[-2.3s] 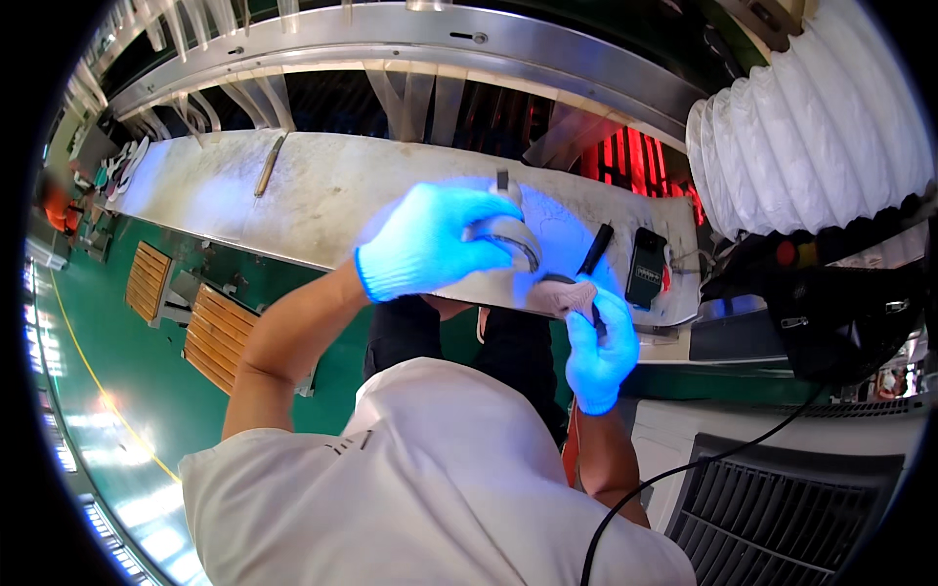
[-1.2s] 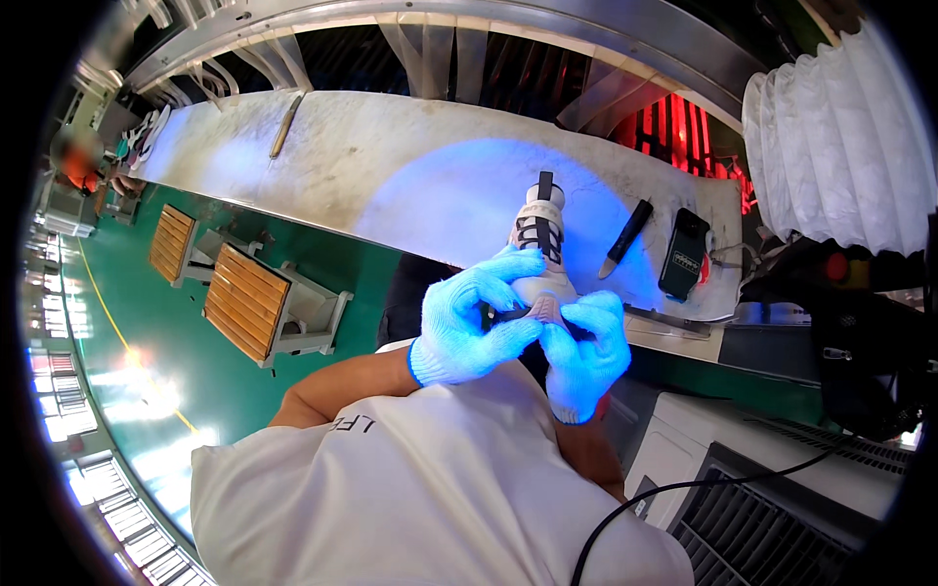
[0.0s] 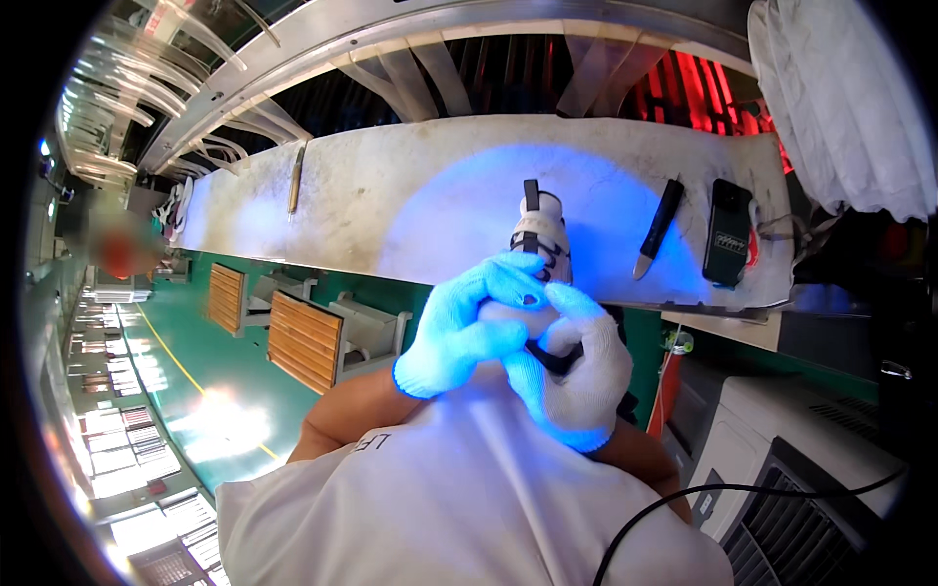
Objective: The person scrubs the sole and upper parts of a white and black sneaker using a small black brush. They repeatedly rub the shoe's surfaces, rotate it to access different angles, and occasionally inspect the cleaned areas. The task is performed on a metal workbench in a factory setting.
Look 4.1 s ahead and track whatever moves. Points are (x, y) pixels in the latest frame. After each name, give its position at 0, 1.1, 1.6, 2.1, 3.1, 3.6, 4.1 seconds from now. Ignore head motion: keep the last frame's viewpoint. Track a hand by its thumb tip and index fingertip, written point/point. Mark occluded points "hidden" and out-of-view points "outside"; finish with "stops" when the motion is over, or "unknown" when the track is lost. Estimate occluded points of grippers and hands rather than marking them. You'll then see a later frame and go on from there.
white and black sneaker: (536, 275) (513, 310) (500, 301) (501, 295) (491, 284) (502, 284) (486, 276)
left hand: (517, 332)/(530, 307) (486, 373)/(476, 317) (468, 335)/(460, 289) (467, 327)/(453, 279) (479, 340)/(454, 285) (482, 341)/(458, 289) (459, 338)/(447, 272)
right hand: (507, 348)/(552, 287) (465, 364)/(512, 321) (468, 351)/(519, 300) (481, 345)/(520, 305) (471, 337)/(514, 284) (484, 349)/(523, 317) (477, 334)/(514, 281)

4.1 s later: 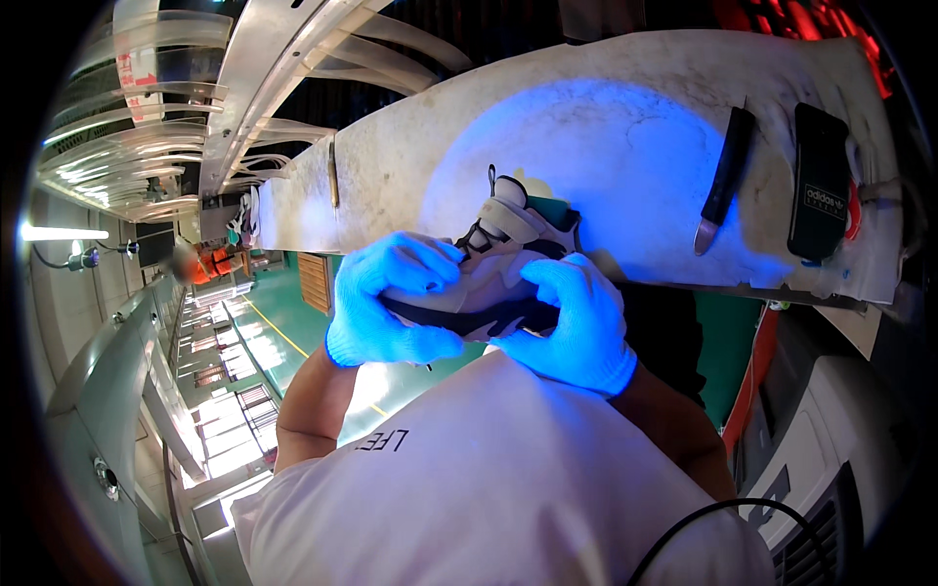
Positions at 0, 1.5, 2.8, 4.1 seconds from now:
white and black sneaker: (491, 272) (501, 261) (550, 255) (457, 319)
left hand: (459, 351)/(435, 281) (452, 326)/(469, 258) (512, 325)/(500, 240) (487, 403)/(449, 366)
right hand: (497, 333)/(528, 274) (513, 306)/(536, 231) (575, 303)/(611, 219) (446, 405)/(443, 336)

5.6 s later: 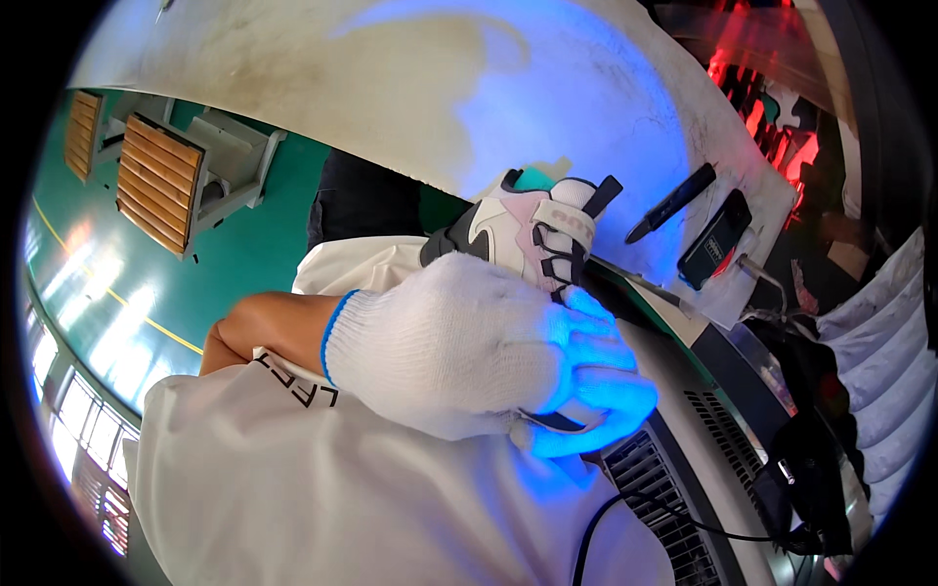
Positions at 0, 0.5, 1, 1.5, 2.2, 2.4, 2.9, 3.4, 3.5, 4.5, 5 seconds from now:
white and black sneaker: (525, 275) (528, 314) (527, 291) (510, 278) (558, 252) (564, 230) (550, 203) (535, 197) (534, 192) (524, 181) (609, 147)
left hand: (528, 421)/(551, 381) (507, 402)/(498, 361) (527, 407)/(524, 365) (462, 301)/(456, 236) (548, 365)/(560, 319) (570, 310)/(621, 246) (550, 272)/(621, 226) (533, 243)/(609, 209) (527, 246)/(598, 205) (488, 101)/(532, 19) (558, 218)/(647, 108)
right hand: (499, 415)/(530, 359) (515, 414)/(553, 383) (509, 399)/(542, 382) (484, 385)/(523, 349) (521, 365)/(580, 307) (562, 327)/(598, 271) (540, 266)/(596, 212) (545, 253)/(591, 198) (546, 254)/(590, 197) (569, 224)/(617, 201) (659, 119)/(620, 88)

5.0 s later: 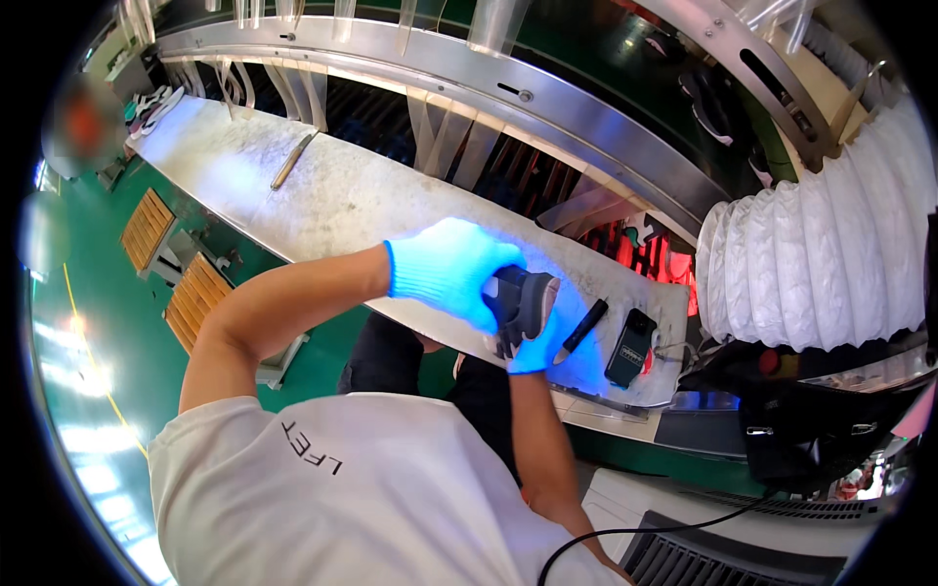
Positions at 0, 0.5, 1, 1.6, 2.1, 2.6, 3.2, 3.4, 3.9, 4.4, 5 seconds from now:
white and black sneaker: (522, 303) (548, 320) (495, 306) (520, 320) (509, 347) (506, 357) (491, 347) (502, 353) (516, 355) (535, 332) (533, 333)
left hand: (485, 322)/(516, 264) (525, 344)/(543, 294) (478, 347)/(503, 282) (477, 332)/(529, 293) (499, 317)/(545, 322) (493, 318)/(540, 326) (459, 332)/(517, 321) (471, 335)/(528, 323) (482, 332)/(525, 318) (486, 347)/(504, 300) (485, 353)/(520, 302)
right hand: (559, 286)/(534, 277) (573, 338)/(576, 285) (553, 318)/(544, 306) (530, 361)/(567, 294) (527, 347)/(526, 319) (523, 354)/(532, 326) (501, 352)/(525, 315) (511, 348)/(526, 319) (523, 350)/(537, 311) (535, 381)/(576, 288) (540, 377)/(564, 310)

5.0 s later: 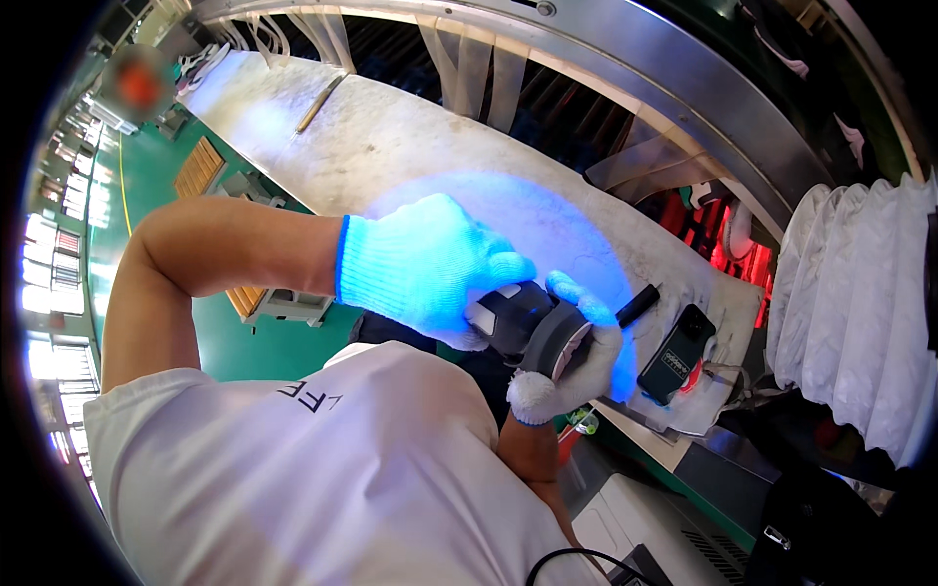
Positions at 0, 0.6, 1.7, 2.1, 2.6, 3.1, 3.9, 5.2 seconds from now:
white and black sneaker: (531, 322) (553, 338) (571, 334) (571, 340) (536, 352) (550, 343) (532, 345) (514, 362)
left hand: (469, 335)/(527, 277) (497, 339)/(545, 297) (560, 328)/(590, 302) (538, 337)/(555, 311) (487, 341)/(530, 307) (503, 347)/(547, 295) (483, 330)/(532, 290) (482, 329)/(561, 333)
right hand: (514, 388)/(581, 297) (561, 400)/(604, 291) (664, 331)/(662, 281) (647, 356)/(653, 291) (514, 385)/(601, 309) (641, 522)/(782, 349) (567, 376)/(636, 283) (512, 418)/(589, 309)

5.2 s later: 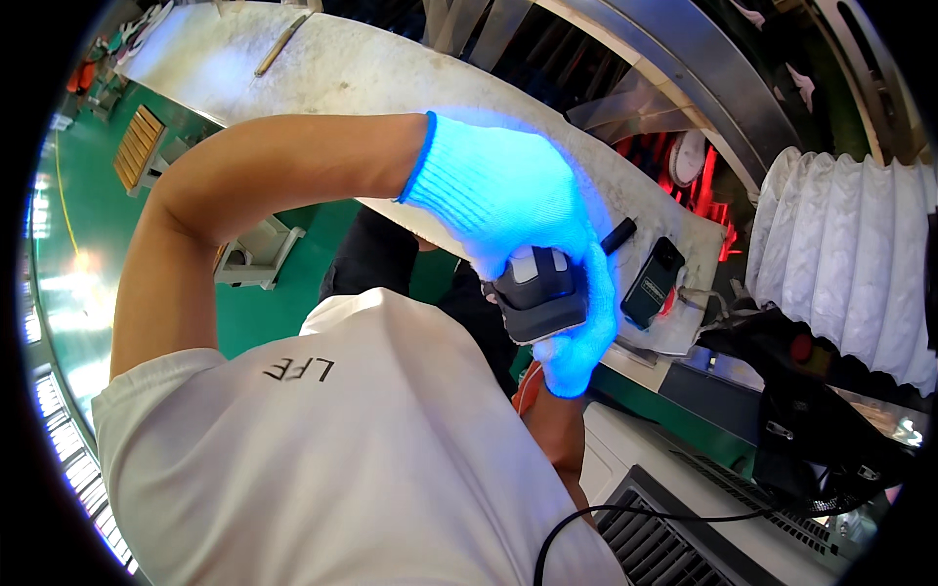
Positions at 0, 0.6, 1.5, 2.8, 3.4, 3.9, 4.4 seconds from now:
white and black sneaker: (533, 290) (502, 291) (490, 266) (573, 239) (542, 222) (535, 227) (550, 223)
left hand: (499, 259)/(576, 258) (475, 337)/(506, 235) (462, 332)/(490, 211) (539, 229)/(558, 196) (530, 225)/(545, 188) (482, 218)/(553, 202) (489, 290)/(504, 199)
right hand: (548, 342)/(591, 238) (447, 354)/(552, 278) (426, 314)/(541, 259) (635, 168)/(634, 141) (658, 147)/(664, 106) (526, 232)/(581, 175) (535, 249)/(602, 222)

